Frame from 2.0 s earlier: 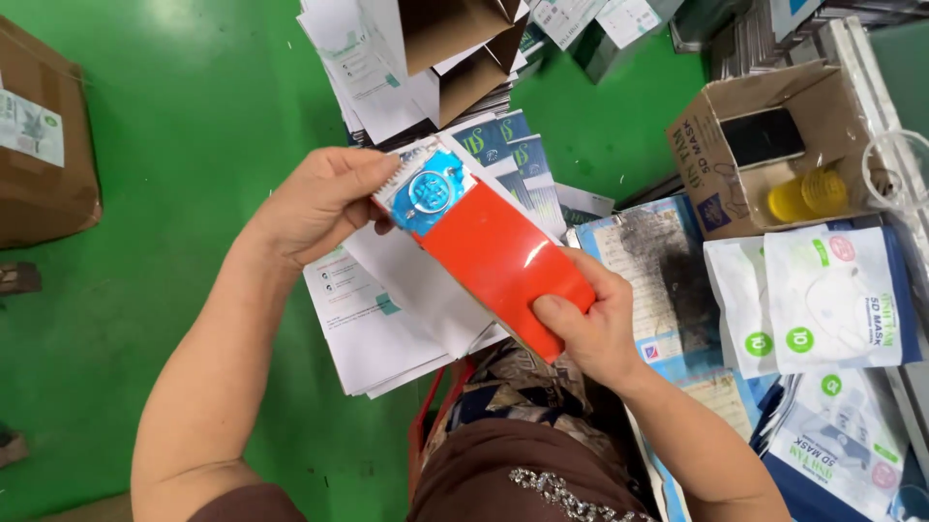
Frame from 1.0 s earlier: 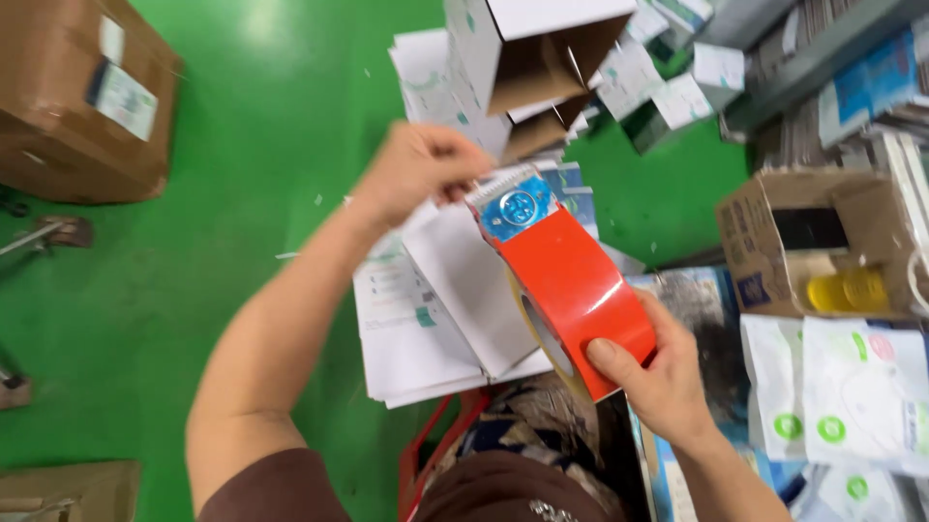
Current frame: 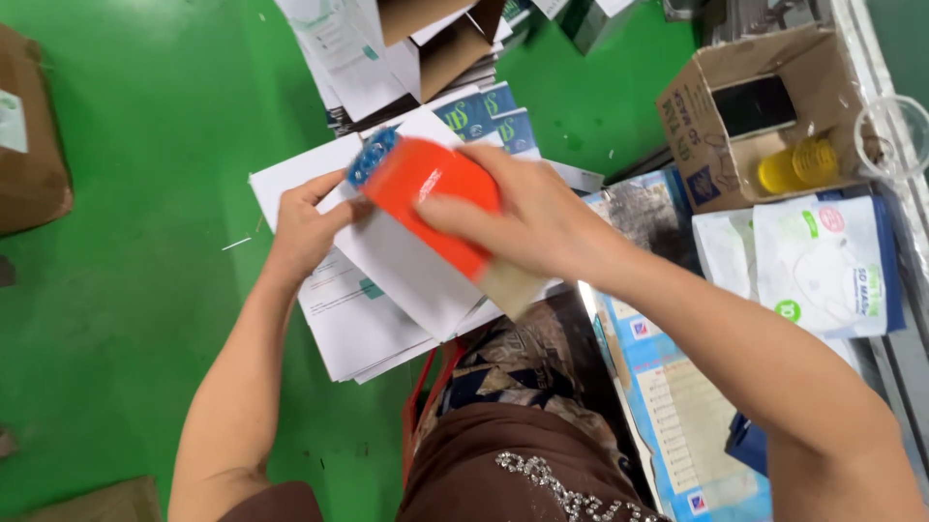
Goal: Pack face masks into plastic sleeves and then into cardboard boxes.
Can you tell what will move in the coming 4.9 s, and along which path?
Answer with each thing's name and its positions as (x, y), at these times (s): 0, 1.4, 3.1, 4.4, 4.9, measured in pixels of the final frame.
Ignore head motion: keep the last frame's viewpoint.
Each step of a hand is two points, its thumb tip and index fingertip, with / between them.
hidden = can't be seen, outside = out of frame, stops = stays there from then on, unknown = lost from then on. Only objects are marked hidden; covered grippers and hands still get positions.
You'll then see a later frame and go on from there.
red tape dispenser with clear tape roll: (443, 210) (603, 268) (617, 233) stops
open white printed cardboard box: (414, 22) outside (893, 441) stops
bunch of white face masks: hidden hidden outside (658, 520) outside
plastic mask sleeve with blue top: (831, 429) (831, 429) (831, 429) (831, 429) (795, 424)
left hand: (356, 207)/(365, 174) outside (662, 429)/(710, 321) (684, 493)/(722, 507) (737, 463)/(747, 466)
right hand: (433, 213)/(459, 157) (567, 323)/(575, 269) outside (638, 504)/(661, 477) outside

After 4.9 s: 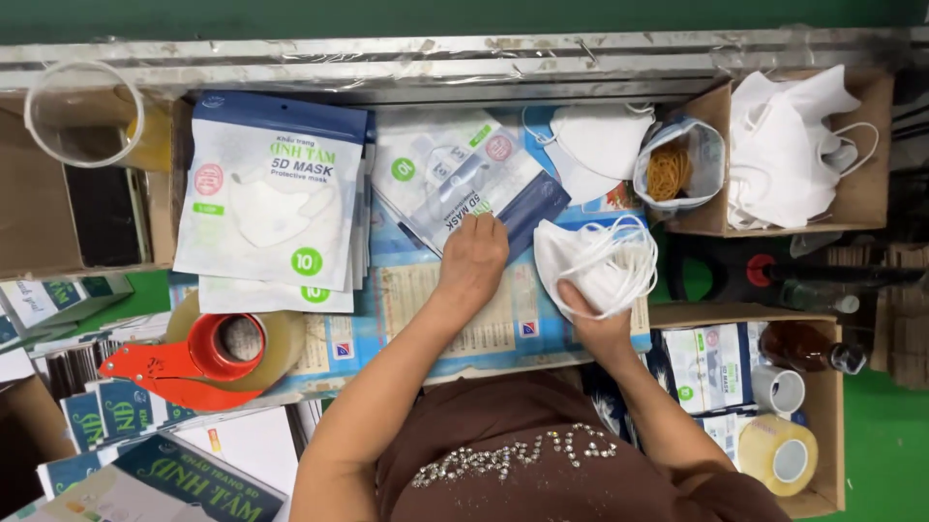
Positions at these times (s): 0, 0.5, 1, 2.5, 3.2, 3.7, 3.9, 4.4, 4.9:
bunch of white face masks: (592, 265) (559, 218) (568, 249) (586, 264) (564, 327) hidden hidden hidden hidden
plastic mask sleeve with blue top: (467, 181) (462, 175) (492, 189) (492, 182) (516, 302) (524, 335) (514, 339) (466, 331) (264, 196)
left hand: (494, 249)/(496, 243) (509, 241)/(504, 237) (494, 236)/(488, 235) (515, 272)/(512, 275) (555, 354)/(549, 333) (516, 332)/(513, 316) (515, 335)/(514, 321) (448, 306)/(435, 306) (234, 199)/(196, 187)
right hand: (560, 292)/(571, 268) (536, 245)/(540, 221) (546, 293)/(567, 257) (549, 280)/(559, 256) (547, 331)/(541, 294) (545, 338)/(538, 305) (520, 344)/(525, 337) (499, 355)/(508, 352) (370, 158)/(360, 151)

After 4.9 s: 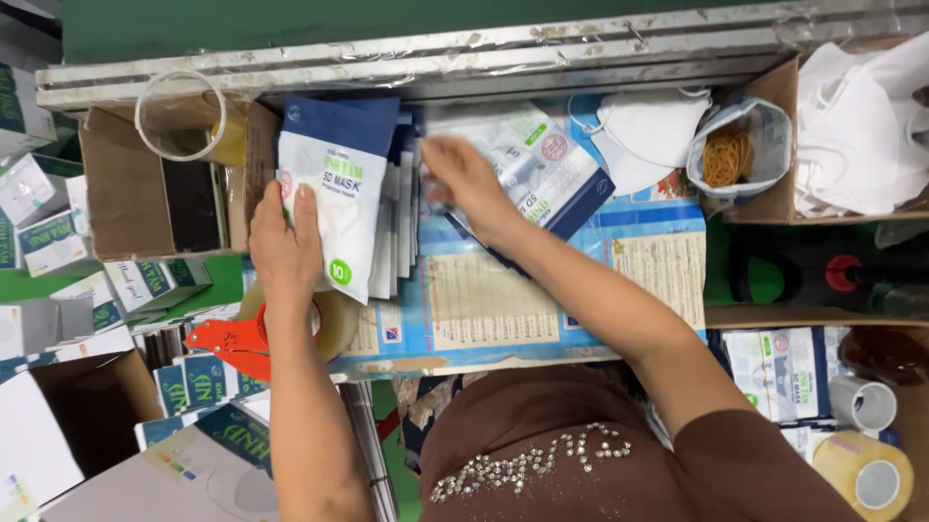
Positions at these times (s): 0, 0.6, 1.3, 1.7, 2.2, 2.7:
plastic mask sleeve with blue top: (331, 188) (337, 195) (465, 394) outside hidden hidden
stack of filled mask sleeves: (374, 203) (348, 192) (429, 349) outside outside outside
left hand: (305, 189)/(274, 178) (299, 197)/(279, 184) (428, 425)/(369, 387) outside (227, 506)/(230, 496) unknown
right hand: (427, 153)/(420, 147) (345, 224)/(364, 169) (521, 393)/(475, 336) (463, 337)/(437, 305) (467, 334)/(450, 316) (476, 333)/(458, 319)

